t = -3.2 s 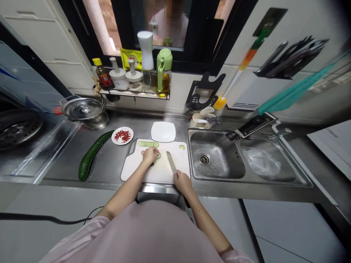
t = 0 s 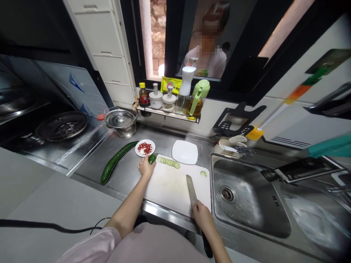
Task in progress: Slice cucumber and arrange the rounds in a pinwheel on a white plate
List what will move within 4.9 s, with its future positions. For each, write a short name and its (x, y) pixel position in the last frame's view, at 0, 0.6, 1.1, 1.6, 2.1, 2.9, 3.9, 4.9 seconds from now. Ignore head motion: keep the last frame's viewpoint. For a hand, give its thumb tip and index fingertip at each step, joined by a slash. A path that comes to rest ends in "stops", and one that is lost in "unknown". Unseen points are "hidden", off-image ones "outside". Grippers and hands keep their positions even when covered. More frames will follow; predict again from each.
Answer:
kitchen knife: (192, 194) (192, 194) (192, 194) (192, 194) (184, 191) (175, 193) stops
round cucumber slice: (177, 165) (177, 165) (178, 165) (176, 171) (168, 179) stops
left hand: (155, 162)/(151, 155) (161, 163)/(156, 156) (178, 166)/(176, 163) (173, 169)/(175, 169) (165, 176)/(166, 176) (163, 175)/(165, 175) stops
right hand: (195, 203)/(193, 206) (195, 204)/(193, 207) (195, 205)/(193, 208) (195, 205)/(193, 208) (189, 201)/(189, 204) (180, 200)/(180, 202) (179, 201)/(179, 201) (180, 203)/(179, 203)

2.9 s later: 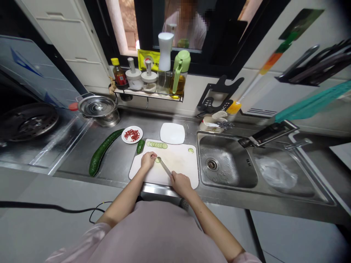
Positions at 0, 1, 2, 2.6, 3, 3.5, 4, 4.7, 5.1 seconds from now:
kitchen knife: (167, 170) (165, 169) (166, 170) (165, 169) (165, 169) (165, 168) (165, 169) (170, 177) (177, 177)
right hand: (172, 175)/(172, 177) (171, 176)/(171, 176) (172, 178)/(171, 178) (172, 178)/(169, 177) (171, 178)/(169, 177) (171, 177)/(169, 176) (172, 179)/(170, 178) (176, 185)/(176, 187) (182, 185)/(182, 187)

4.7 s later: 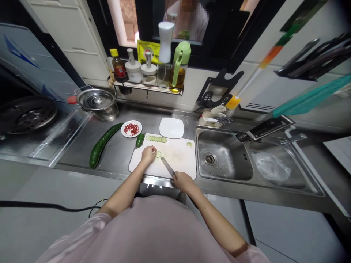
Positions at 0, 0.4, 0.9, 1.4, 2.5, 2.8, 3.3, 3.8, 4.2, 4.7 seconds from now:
kitchen knife: (169, 169) (176, 169) (175, 169) (174, 169) (176, 167) (177, 165) (180, 166) (180, 165) (179, 164) (170, 163)
round cucumber slice: (159, 154) (159, 155) (151, 150) (146, 146) stops
round cucumber slice: (164, 140) (164, 140) (164, 140) (164, 140) (164, 140) (164, 140) (165, 140) (165, 140) (163, 149) (163, 153)
left hand: (155, 153)/(155, 151) (158, 155)/(157, 152) (149, 148)/(149, 147) (143, 144)/(144, 142) (146, 147)/(144, 145) (156, 143)/(153, 141) (165, 140)/(163, 137) (163, 140)/(164, 138) (160, 147)/(161, 146) (158, 149)/(161, 149)
right hand: (175, 176)/(175, 178) (181, 177)/(181, 179) (181, 177)/(180, 180) (180, 177)/(180, 180) (181, 175)/(181, 177) (182, 173)/(183, 176) (185, 174)/(185, 177) (185, 173)/(184, 176) (183, 172)/(182, 174) (176, 169)/(175, 172)

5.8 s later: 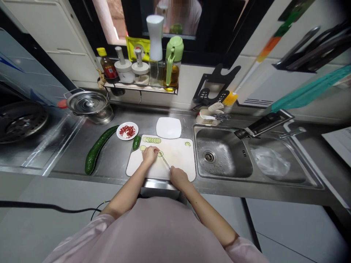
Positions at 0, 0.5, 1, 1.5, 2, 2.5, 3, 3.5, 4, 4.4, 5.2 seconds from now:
kitchen knife: (166, 162) (166, 161) (166, 162) (167, 162) (169, 165) (172, 168) (176, 167) (175, 167) stops
round cucumber slice: (160, 153) (160, 154) (160, 154) (160, 154) (160, 154) (161, 154) (161, 154) (158, 154) (146, 151) (143, 149) (143, 149)
left hand: (156, 151)/(159, 151) (156, 151)/(159, 151) (156, 151)/(159, 151) (156, 151)/(158, 151) (156, 151)/(159, 151) (157, 152)/(159, 151) (157, 152)/(158, 151) (154, 154)/(155, 152) (142, 152)/(142, 150) (139, 150)/(140, 148) (138, 150)/(139, 148)
right hand: (173, 172)/(172, 172) (172, 171)/(171, 171) (173, 170)/(171, 170) (174, 171)/(172, 171) (176, 175)/(175, 176) (179, 177)/(179, 178) (181, 176)/(182, 178) (180, 176)/(180, 178) stops

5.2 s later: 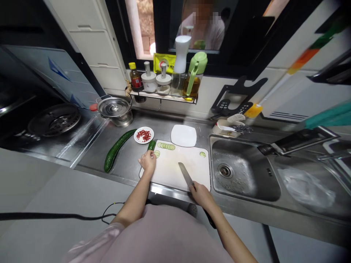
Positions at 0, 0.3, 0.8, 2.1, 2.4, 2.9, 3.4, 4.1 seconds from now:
round cucumber slice: (172, 148) (172, 148) (172, 148) (173, 148) (170, 154) (174, 163) (176, 163) (173, 163)
left hand: (153, 154)/(154, 153) (157, 152)/(157, 150) (172, 148)/(172, 145) (171, 148)/(173, 147) (169, 152)/(170, 150) (170, 160)/(172, 158) (179, 159)/(179, 158) (170, 162)/(170, 160)

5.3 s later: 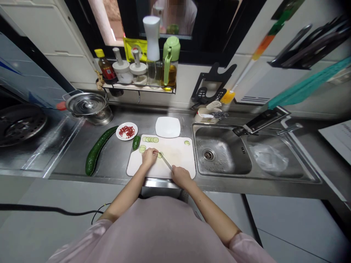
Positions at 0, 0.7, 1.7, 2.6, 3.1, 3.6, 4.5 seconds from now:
kitchen knife: (167, 163) (167, 163) (169, 166) (166, 163) (170, 166) (180, 165) (179, 165)
right hand: (174, 171)/(173, 171) (174, 172)/(172, 171) (177, 176)/(175, 175) (174, 172)/(172, 171) (178, 176)/(176, 175) (185, 173)/(183, 174) (184, 172)/(183, 173)

